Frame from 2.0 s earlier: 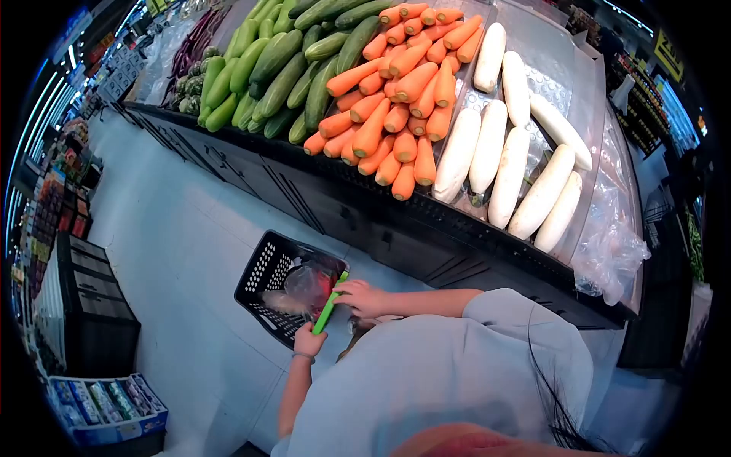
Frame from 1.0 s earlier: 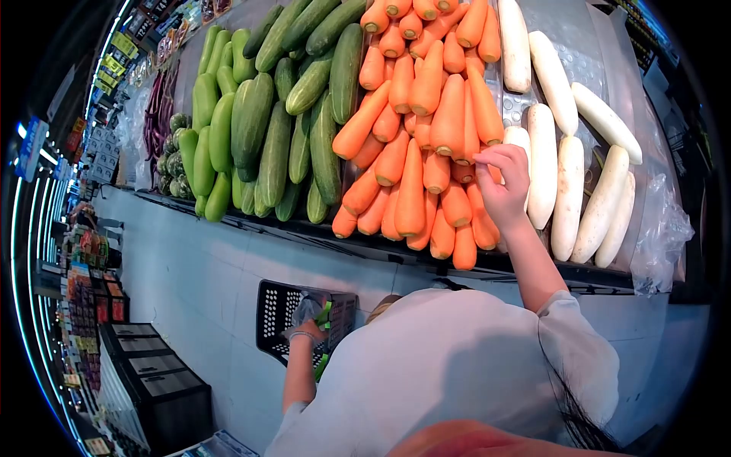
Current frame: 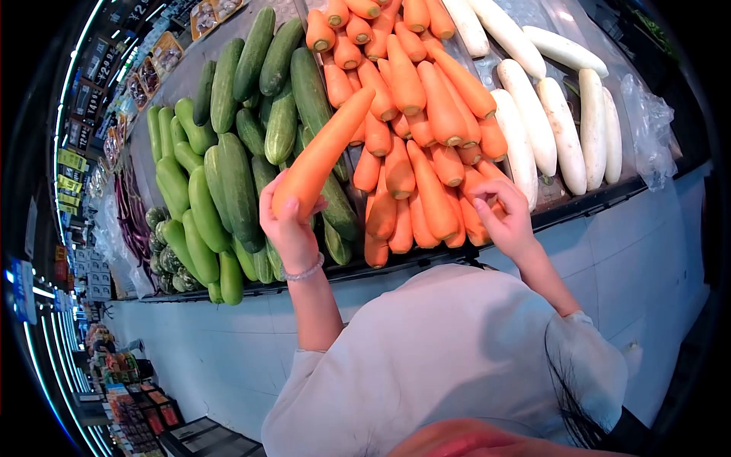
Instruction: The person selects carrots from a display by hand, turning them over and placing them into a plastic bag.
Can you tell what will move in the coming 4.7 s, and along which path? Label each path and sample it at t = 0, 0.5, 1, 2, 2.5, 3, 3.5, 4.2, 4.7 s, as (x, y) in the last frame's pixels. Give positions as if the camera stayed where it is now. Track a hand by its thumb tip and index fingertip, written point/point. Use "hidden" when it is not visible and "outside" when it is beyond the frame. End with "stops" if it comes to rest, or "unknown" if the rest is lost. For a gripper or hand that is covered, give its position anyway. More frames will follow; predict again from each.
clear plastic produce bag: (649, 128) (649, 128) (649, 128) (649, 128) (649, 128) (649, 128) (649, 128) (646, 111) (476, 116)
orange carrot: (322, 154) (381, 230) (374, 258) (353, 245) (358, 229) (361, 226) (363, 231) (394, 223) (374, 202)
left hand: (292, 195)/(287, 174) (343, 267)/(283, 212) (360, 298)/(289, 243) (261, 249)/(285, 229) (262, 257)/(324, 200) (346, 248)/(371, 194) (398, 241)/(391, 233) (436, 225)/(424, 217) (418, 203)/(404, 188)
right hand: (479, 200)/(478, 190) (445, 248)/(425, 208) (445, 253)/(410, 259) (422, 242)/(391, 252) (433, 233)/(415, 298) (448, 270)/(432, 297) (638, 149)/(647, 146) (652, 118)/(649, 116) (453, 227)/(450, 225)

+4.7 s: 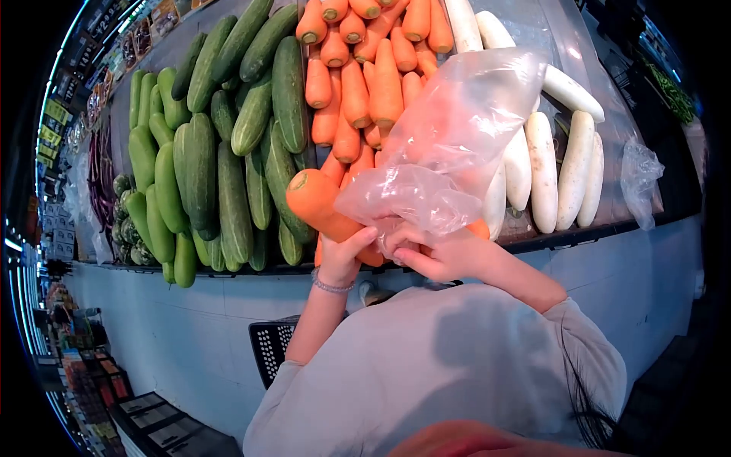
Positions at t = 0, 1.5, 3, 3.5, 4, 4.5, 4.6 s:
clear plastic produce bag: (451, 143) (385, 188) (582, 168) (555, 133) (583, 186) (568, 203) (574, 207)
orange carrot: (329, 214) (352, 249) (526, 220) (539, 173) (562, 223) hidden hidden
orange carrot: (386, 86) (386, 86) (386, 86) (386, 86) (415, 67) (424, 193) (443, 207)
left hand: (370, 226)/(360, 206) (345, 286)/(362, 244) (550, 189)/(569, 122) (452, 122)/(469, 111) (450, 97)/(436, 56) (415, 319)/(312, 190) (441, 320)/(387, 214)
right hand: (402, 256)/(399, 254) (368, 267)/(397, 216) (683, 127)/(676, 129) (650, 74)/(642, 72) (672, 176)/(664, 167) (660, 183)/(652, 172) (662, 189)/(654, 179)

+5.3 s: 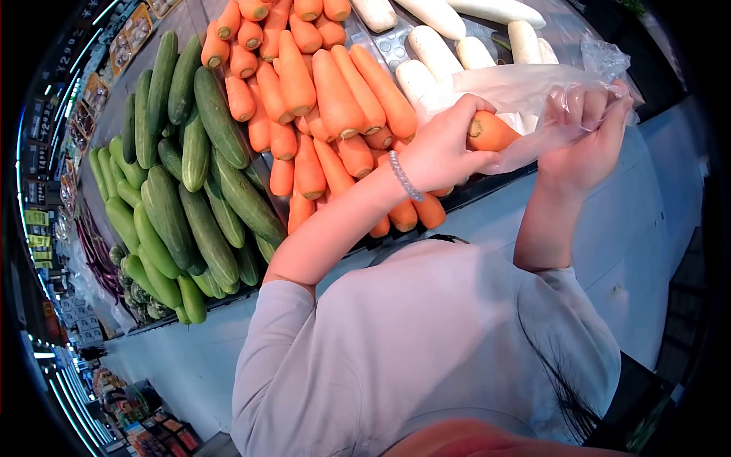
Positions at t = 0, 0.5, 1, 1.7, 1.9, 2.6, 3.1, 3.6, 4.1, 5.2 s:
clear plastic produce bag: (520, 112) (505, 104) (517, 113) (462, 129) (455, 131) (452, 142) (466, 155) (486, 151) (491, 144) (453, 139)
orange carrot: hidden hidden hidden hidden hidden hidden (472, 171) hidden hidden (459, 164)
orange carrot: (493, 133) (484, 122) (496, 124) (463, 140) (457, 142) (453, 149) (463, 143) hidden hidden (449, 138)
orange carrot: hidden hidden hidden (224, 155) (215, 177) (240, 168) (265, 44) hidden hidden hidden
orange carrot: hidden (313, 15) (313, 15) (313, 15) (313, 15) (313, 15) (313, 15) (313, 15) outside (205, 88)
left hand: (495, 157)/(486, 112) (353, 4)/outside (319, 15)/outside (205, 194)/(243, 140) (205, 205)/(230, 155) (242, 235)/(245, 179) (289, 52)/(255, 25) outside (331, 11)/outside (152, 218)/(185, 144)
right hand: (628, 102)/(609, 84) (629, 95)/(610, 78) (627, 109)/(608, 93) (553, 105)/(540, 91) (552, 104)/(539, 91) (561, 128)/(547, 119) (570, 152)/(551, 147) (571, 156)/(555, 152) (574, 154)/(560, 153) (554, 127)/(541, 122)

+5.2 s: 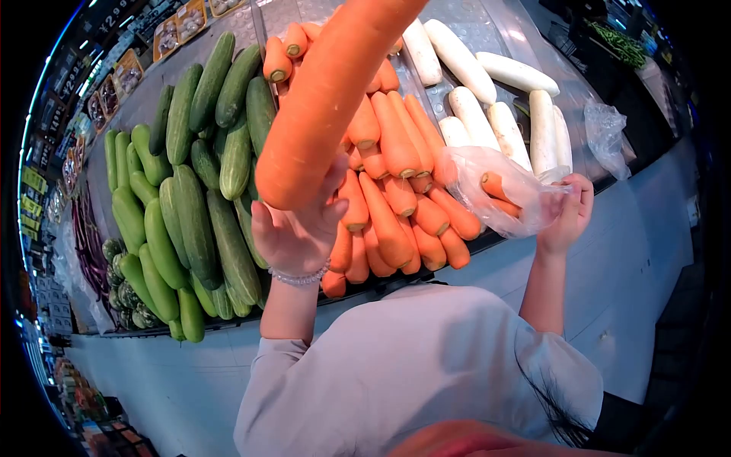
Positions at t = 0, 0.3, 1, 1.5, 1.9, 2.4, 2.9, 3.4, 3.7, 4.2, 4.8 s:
clear plastic produce bag: (503, 189) (495, 193) (516, 197) (531, 192) (528, 190) (528, 192) (508, 182) (496, 181) (497, 183) (502, 191) (508, 200)
orange carrot: (496, 187) (486, 191) (502, 188) (515, 194) (524, 199) (530, 195) (508, 198) (495, 200) (497, 199) (502, 199) (508, 199)
orange carrot: (331, 91) (336, 155) (460, 206) (506, 188) (522, 217) (527, 212) (498, 219) (485, 223) (487, 221) (493, 219) (499, 216)
orange carrot: hidden hidden hidden hidden hidden hidden (335, 144) (268, 214) (314, 175) hidden hidden
left hand: (238, 201)/(294, 137) (266, 221)/(336, 167) (420, 226)/(444, 217) (501, 166)/(516, 155) (409, 108)/(424, 102) (418, 113)/(426, 106) (336, 167)/(370, 148) (227, 264)/(301, 160) (297, 212)/(321, 148) (427, 83)/(423, 92) (406, 207)/(404, 187)
right hand: (577, 182)/(568, 178) (566, 191)/(558, 188) (592, 215)/(580, 206) (604, 198)/(591, 191) (618, 199)/(608, 191) (621, 202)/(609, 194) (595, 186)/(585, 175) (579, 182)/(567, 175) (582, 187)/(569, 178) unknown

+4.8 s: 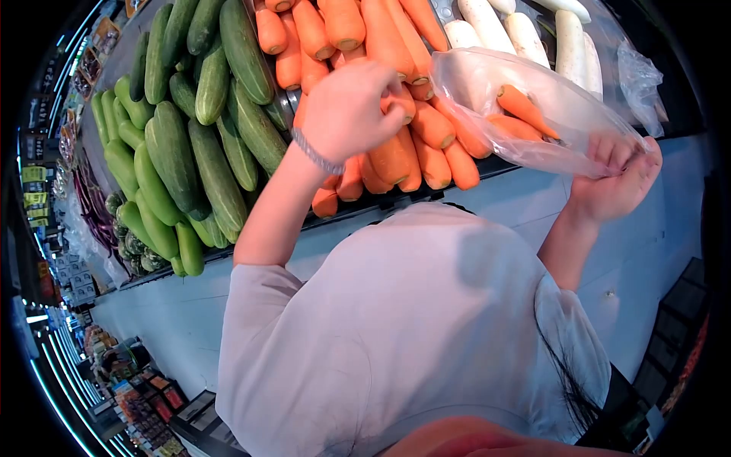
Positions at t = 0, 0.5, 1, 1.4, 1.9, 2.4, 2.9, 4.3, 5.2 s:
clear plastic produce bag: (525, 112) (519, 96) (511, 90) (508, 85) (528, 101) (555, 102) (530, 90) (505, 79) (502, 80)
orange carrot: (527, 111) (521, 109) (511, 108) (507, 104) (533, 107) (525, 106) (518, 105) (496, 107) (499, 107)
orange carrot: (513, 129) (505, 128) (499, 131) (498, 128) (520, 127) hidden hidden (494, 131) (493, 132)
orange carrot: (386, 154) (359, 125) (290, 65) (279, 96) (403, 103) (538, 96) (531, 88) (506, 79) (505, 81)
orange carrot: hidden (342, 161) (342, 161) (342, 161) (342, 161) (342, 161) (342, 161) (265, 129) (228, 170)
left hand: (393, 111)/(392, 88) (377, 149)/(354, 109) (209, 133)/(251, 92) (226, 151)/(286, 106) (355, 127)/(350, 83) (534, 103)/(534, 75) (401, 179)/(415, 151) (221, 170)/(284, 110) (235, 182)/(249, 147)
right hand: (648, 157)/(640, 138) (637, 128)/(626, 111) (623, 116)/(611, 100) (615, 111)/(604, 97) (640, 141)/(627, 119) (659, 128)/(646, 110) (646, 97)/(637, 88) (600, 68)/(585, 61) (595, 79)/(580, 72)

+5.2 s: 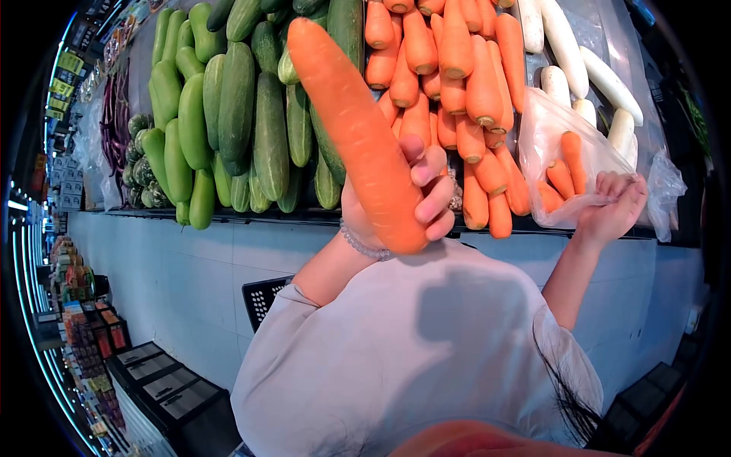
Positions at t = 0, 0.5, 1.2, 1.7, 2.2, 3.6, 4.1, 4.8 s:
clear plastic produce bag: (571, 160) (567, 164) (568, 171) (589, 182) (568, 180) (579, 200) (590, 193) (586, 116)
orange carrot: (573, 161) (572, 163) (576, 167) (593, 196) (577, 172) (585, 182) (599, 189) hidden
orange carrot: (360, 137) (390, 140) (515, 133) (537, 155) (555, 175) (561, 182) (569, 179) hidden
orange carrot: (513, 181) (513, 181) (513, 181) (513, 181) (513, 181) hidden hidden (493, 103)
left hand: (355, 151)/(410, 129) (312, 97)/(374, 70) (500, 149)/(510, 122) (561, 187)/(572, 173) (411, 183)/(409, 131) (517, 200)/(537, 190) (517, 217)/(528, 184) (399, 33)/(468, 35)
right hand: (639, 184)/(630, 175) (634, 185)/(626, 178) (639, 190)/(631, 181) (655, 208)/(646, 197) (641, 215)/(634, 210) (645, 232)/(639, 223) (660, 207)/(650, 197) unknown

